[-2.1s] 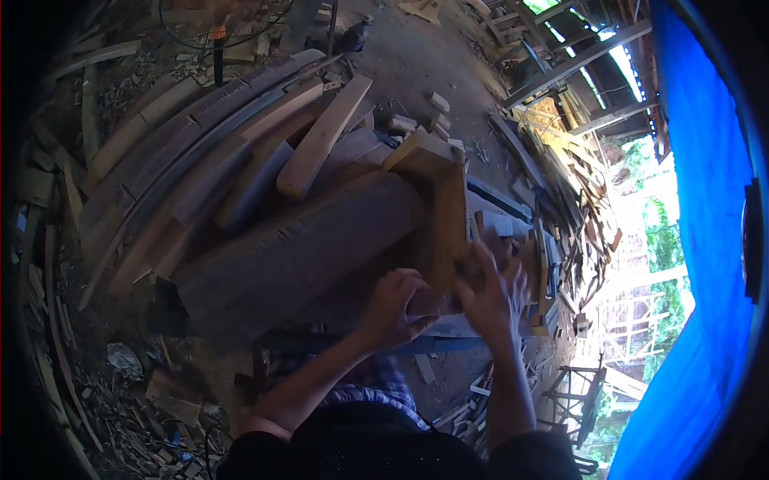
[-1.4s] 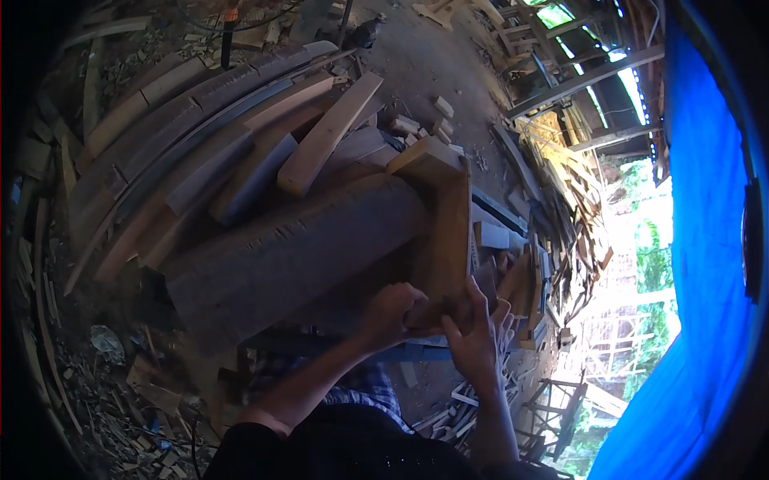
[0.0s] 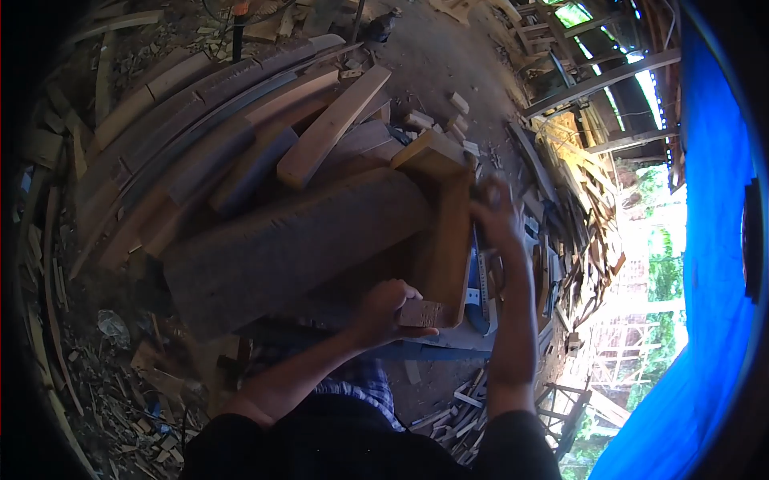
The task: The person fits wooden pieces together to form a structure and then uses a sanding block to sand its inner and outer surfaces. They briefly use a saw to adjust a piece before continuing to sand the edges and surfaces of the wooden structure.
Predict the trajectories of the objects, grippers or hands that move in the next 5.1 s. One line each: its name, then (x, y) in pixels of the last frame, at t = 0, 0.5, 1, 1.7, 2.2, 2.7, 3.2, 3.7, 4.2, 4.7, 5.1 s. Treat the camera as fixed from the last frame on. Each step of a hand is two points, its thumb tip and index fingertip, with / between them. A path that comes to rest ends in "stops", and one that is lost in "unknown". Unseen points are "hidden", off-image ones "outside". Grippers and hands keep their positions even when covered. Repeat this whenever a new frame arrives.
U-shaped wooden structure: (451, 234) (452, 226) (454, 229) (457, 230) (457, 232) (453, 221) (457, 231) (462, 237) (470, 239) (469, 238) (470, 256)
dark sanding block: (487, 196) (470, 275) (471, 272) (473, 247) (474, 132) (477, 214) (468, 298) (486, 152) (487, 152) (482, 306) (485, 192)
right hand: (468, 209)/(493, 180) (449, 285)/(480, 243) (450, 283)/(480, 240) (452, 263)/(481, 224) (457, 145)/(480, 120) (456, 230)/(485, 195) (449, 299)/(482, 254) (468, 164)/(490, 145) (469, 162)/(490, 144) (460, 316)/(489, 275) (468, 211)/(487, 188)

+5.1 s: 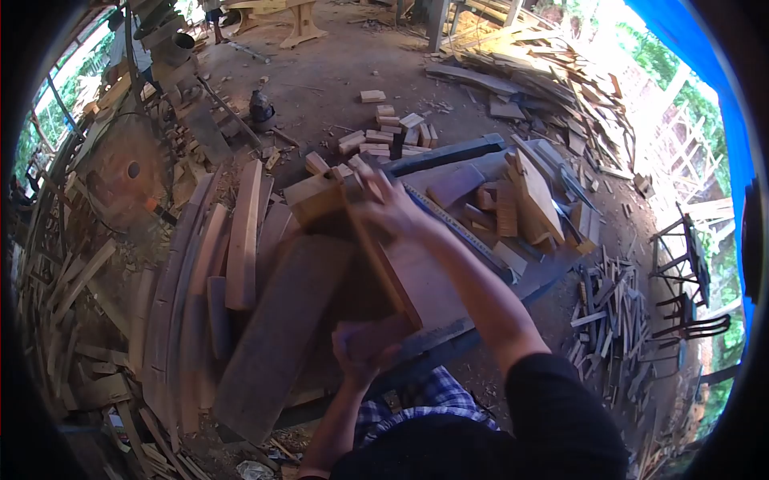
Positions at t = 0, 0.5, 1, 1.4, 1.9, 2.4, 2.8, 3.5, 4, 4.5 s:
U-shaped wooden structure: (382, 258) (380, 261) (376, 242) (385, 240) (387, 231) (386, 232) (369, 223) stops
dark sanding block: (364, 187) (336, 156) (408, 307) (335, 168) (336, 192) (403, 256) (342, 270) (372, 308) (439, 361) (376, 279)
left hand: (402, 348)/(357, 329) (403, 350)/(359, 330) (403, 345)/(365, 329) (402, 343)/(364, 330) (398, 348)/(367, 331) (395, 347)/(361, 331) (340, 338)/(335, 312) (384, 361)/(340, 332) (450, 402)/(412, 385) (379, 300)/(335, 252)
right hand: (361, 219)/(366, 180) (330, 183)/(333, 146) (396, 325)/(395, 274) (335, 191)/(336, 153) (338, 220)/(331, 178) (396, 248)/(390, 216) (357, 311)/(338, 247) (408, 343)/(398, 287) (466, 335)/(423, 329) (387, 264)/(369, 245)

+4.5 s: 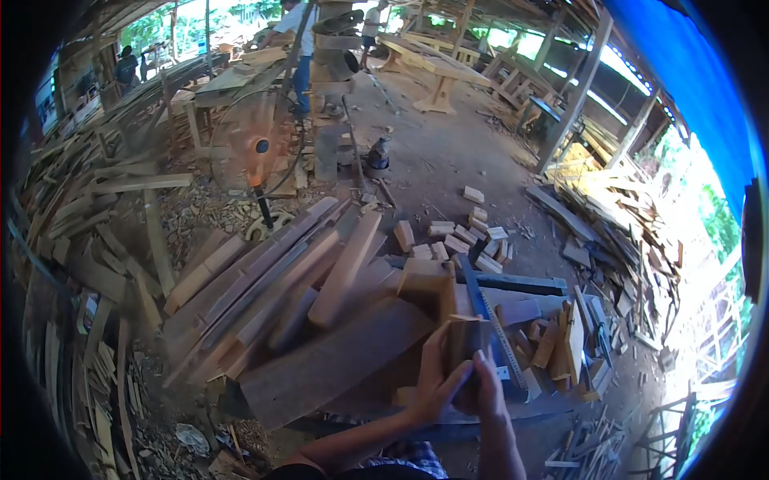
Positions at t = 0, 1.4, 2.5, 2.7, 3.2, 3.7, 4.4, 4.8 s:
U-shaped wooden structure: (447, 305) (450, 331) (450, 333) (452, 331) (453, 334) (450, 329) (456, 330) (452, 341)
dark sanding block: (467, 358) (459, 364) (464, 314) (463, 345) (466, 365) (452, 299) (461, 344) (456, 274)
left hand: (468, 371)/(449, 330) (435, 405)/(432, 388) stops
right hand: (481, 352)/(467, 335) (440, 363)/(460, 327) (447, 328)/(468, 296) (447, 347)/(470, 314) (449, 370)/(472, 337) (442, 317)/(462, 284) (445, 349)/(467, 314) (445, 293)/(464, 263)

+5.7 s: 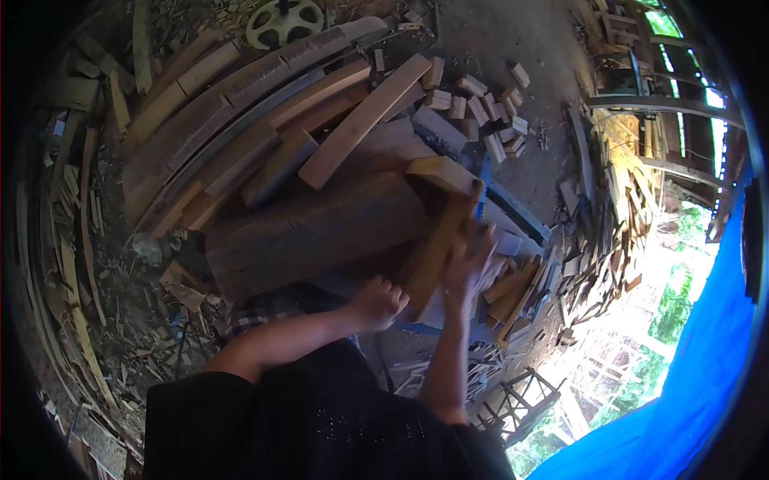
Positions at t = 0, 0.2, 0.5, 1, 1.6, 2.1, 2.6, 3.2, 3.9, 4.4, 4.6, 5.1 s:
dark sanding block: (473, 244) (486, 203) (456, 272) (440, 305) (441, 303) (471, 263) (506, 192) (497, 213) (484, 240) (511, 187) (462, 291) (481, 241)
left hand: (390, 315)/(398, 300) (390, 315)/(397, 302) (392, 314)/(398, 301) (391, 314)/(397, 299) (397, 315)/(402, 302) (396, 315)/(404, 301) (396, 315)/(401, 304) (404, 300)/(413, 285) (394, 310)/(404, 297) stops
right hand: (454, 240)/(493, 227) (464, 213)/(501, 198) (439, 265)/(478, 248) (420, 298)/(458, 283) (419, 303)/(456, 285) (440, 265)/(481, 248) (478, 197)/(508, 186) (469, 222)/(505, 206) (461, 244)/(495, 231) (482, 197)/(513, 186) (441, 282)/(478, 268) (460, 246)/(491, 230)

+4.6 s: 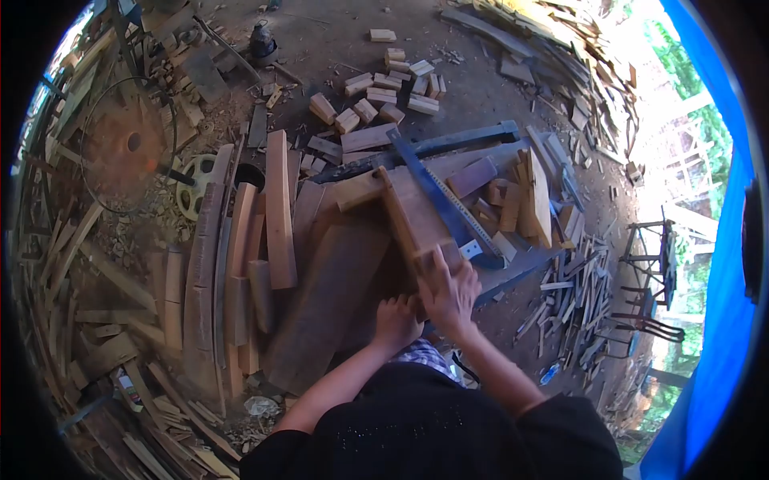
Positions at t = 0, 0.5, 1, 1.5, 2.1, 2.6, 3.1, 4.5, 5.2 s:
U-shaped wooden structure: (404, 230) (404, 246) (412, 253) (410, 250) (408, 243) (405, 235) (404, 236) (405, 234) (448, 263)
dark sanding block: (439, 264) (413, 215) (394, 167) (391, 158) (387, 165) (375, 161) (396, 184) (493, 260) (513, 240)
left hand: (419, 316)/(418, 300) (418, 317)/(416, 304) (418, 317)/(415, 304) (416, 317)/(413, 305) (418, 317)/(414, 305) (417, 317)/(414, 306) (417, 317)/(415, 305) (426, 312)/(405, 294) (498, 309)/(472, 293)
right hand: (418, 271)/(431, 235) (401, 235)/(410, 200) (383, 190)/(395, 158) (381, 182)/(391, 150) (379, 188)/(389, 154) (372, 183)/(380, 149) (387, 200)/(396, 165) (492, 263)/(490, 238) (524, 237)/(511, 219)

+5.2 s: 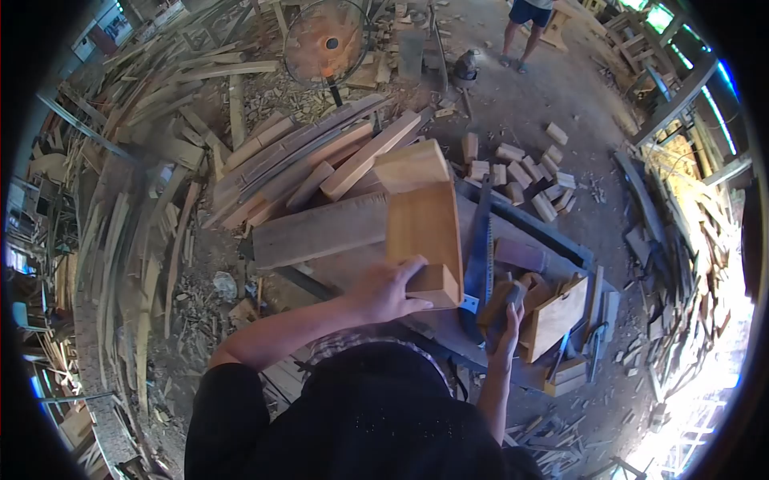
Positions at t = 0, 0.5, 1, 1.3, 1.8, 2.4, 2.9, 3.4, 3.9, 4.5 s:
U-shaped wooden structure: (423, 222) (332, 218) (329, 207) (331, 207) (336, 200) (336, 222) stops
dark sanding block: (501, 306) (397, 241) (374, 211) (358, 184) (358, 187) (350, 181) (351, 191) (355, 194) (368, 212) (358, 198)
left hand: (428, 304)/(421, 266) (356, 286)/(350, 262) (361, 271)/(358, 248) (364, 271)/(358, 248) (367, 263)/(358, 245) (319, 201)/(303, 187) stops
right hand: (511, 306)/(515, 291) (389, 244)/(409, 221) (363, 223)/(370, 197) (352, 203)/(355, 177) (353, 205)/(352, 177) (348, 204)/(345, 177) (352, 213)/(343, 190) (355, 215)/(342, 192) (364, 226)/(351, 203) (355, 215)/(343, 192)

